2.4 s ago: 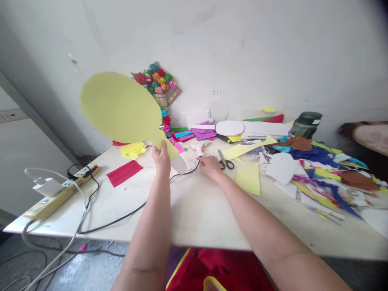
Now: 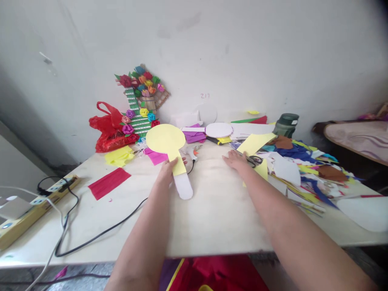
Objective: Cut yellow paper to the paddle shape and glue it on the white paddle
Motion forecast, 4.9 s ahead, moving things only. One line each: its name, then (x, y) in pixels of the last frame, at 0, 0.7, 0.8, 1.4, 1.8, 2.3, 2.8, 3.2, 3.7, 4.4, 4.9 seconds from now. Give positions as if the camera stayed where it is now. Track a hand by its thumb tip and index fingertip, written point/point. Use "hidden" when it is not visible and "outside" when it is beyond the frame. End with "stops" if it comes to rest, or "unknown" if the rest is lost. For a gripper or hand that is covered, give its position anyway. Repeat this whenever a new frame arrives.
rectangular yellow paper piece: (261, 171) (259, 182) stops
left hand: (180, 159)/(179, 156) (178, 159)/(179, 156) (178, 161)/(178, 156) (178, 163)/(179, 155) (171, 153)/(176, 155) unknown
right hand: (224, 156)/(229, 152) (209, 154)/(210, 148) (205, 154)/(205, 155) (182, 163)/(187, 171) (182, 164)/(189, 170) (181, 165)/(189, 171) (182, 165)/(188, 172) (183, 173)/(182, 154) (184, 169)/(181, 156) (183, 167)/(179, 158) (184, 168)/(178, 158)

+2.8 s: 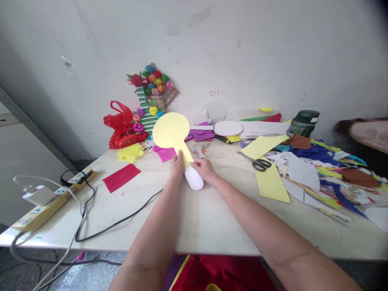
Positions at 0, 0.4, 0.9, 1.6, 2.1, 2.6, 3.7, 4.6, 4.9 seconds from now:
left hand: (181, 151)/(184, 157) (182, 152)/(184, 158) (182, 151)/(185, 151) (177, 150)/(187, 148) stops
right hand: (190, 163)/(196, 170) (191, 171)/(190, 152) (192, 167)/(189, 154) (191, 165)/(187, 156) (192, 166)/(186, 156) (188, 165)/(184, 158) (203, 154)/(201, 156) (201, 157)/(202, 157) (195, 159)/(198, 165)

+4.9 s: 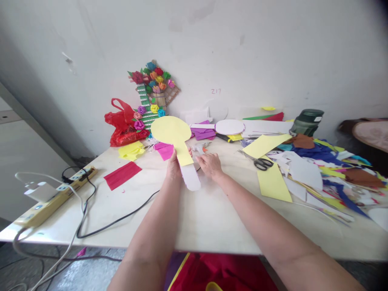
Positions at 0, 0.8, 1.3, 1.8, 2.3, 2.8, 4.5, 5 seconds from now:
white paddle with yellow paper cover: (176, 142) (176, 141) (181, 142) (186, 140) (193, 141) (175, 143) (190, 149) (190, 150)
white hot glue gun: (201, 147) (201, 147) (201, 147) (201, 147) (202, 148) (203, 148) (226, 140) (220, 144)
left hand: (176, 148)/(185, 146) (177, 148)/(187, 147) (181, 147)/(191, 146) (188, 148)/(181, 139) (191, 158)/(195, 148) (181, 152)/(179, 148) (193, 155)/(191, 152) (187, 151)/(186, 152)
right hand: (196, 158)/(199, 163) (192, 165)/(191, 154) (195, 162)/(190, 156) (199, 159)/(192, 156) (199, 157)/(194, 154) (208, 158)/(203, 149) (221, 145)/(222, 144) (215, 151)/(218, 153)

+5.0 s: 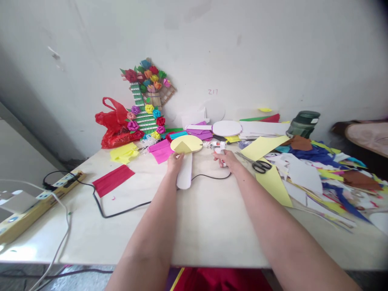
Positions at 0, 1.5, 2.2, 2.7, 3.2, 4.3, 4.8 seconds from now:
white hot glue gun: (218, 147) (202, 151) (201, 151) (202, 156) (203, 152) (202, 159) (202, 159)
right hand: (212, 154)/(215, 155) (198, 155)/(202, 159) (198, 157)/(203, 160) (203, 162)/(209, 165) (200, 158)/(206, 161) (201, 166)/(212, 169) (202, 166)/(209, 174)

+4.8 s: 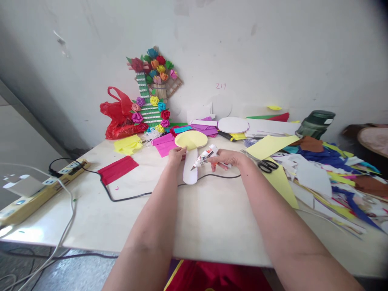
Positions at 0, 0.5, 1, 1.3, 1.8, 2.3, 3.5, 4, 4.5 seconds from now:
white hot glue gun: (207, 154) (207, 155) (207, 154) (209, 152) (222, 143) (222, 144) (220, 143) (222, 152) (222, 152)
left hand: (189, 146)/(186, 151) (189, 146)/(186, 151) (189, 146)/(186, 151) (190, 147)/(186, 151) (190, 151)/(187, 151) (187, 154)/(187, 151) (185, 152)/(182, 148) (182, 149)/(189, 151) (181, 147)/(186, 148)
right hand: (207, 161)/(213, 171) (206, 161)/(212, 169) (207, 161)/(213, 168) (209, 157)/(216, 165) (223, 143)/(219, 152) (221, 142)/(217, 151) (213, 148)/(211, 142) (195, 151)/(190, 149) (193, 149)/(190, 147)

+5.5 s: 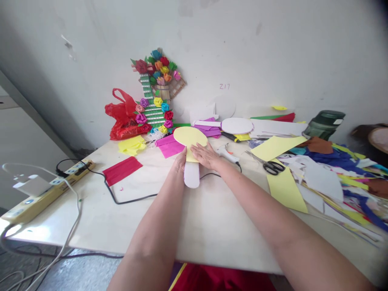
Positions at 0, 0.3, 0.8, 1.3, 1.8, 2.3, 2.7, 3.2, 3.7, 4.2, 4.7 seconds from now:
white paddle with yellow paper cover: (190, 146) (188, 144) (185, 142) (184, 141) (185, 135) (192, 132) (194, 131) (197, 129) (194, 133) (195, 137) (192, 140)
left hand: (188, 147)/(196, 146) (185, 145)/(196, 147) (181, 142)/(194, 146) (181, 143)/(189, 140) (182, 139)/(188, 134) (189, 140)/(193, 133) (201, 147)/(203, 145) (202, 150)/(202, 150) (200, 147)/(200, 148) (199, 146)/(199, 147) (195, 141)/(195, 145)
right hand: (193, 155)/(190, 148) (191, 158)/(186, 151) (191, 170)/(182, 160) (191, 173)/(184, 159) (199, 154)/(200, 161) (193, 159)/(195, 162) (195, 160)/(198, 161) (196, 157)/(196, 157) (195, 159)/(196, 160) (195, 159)/(196, 160) (194, 162)/(196, 163)

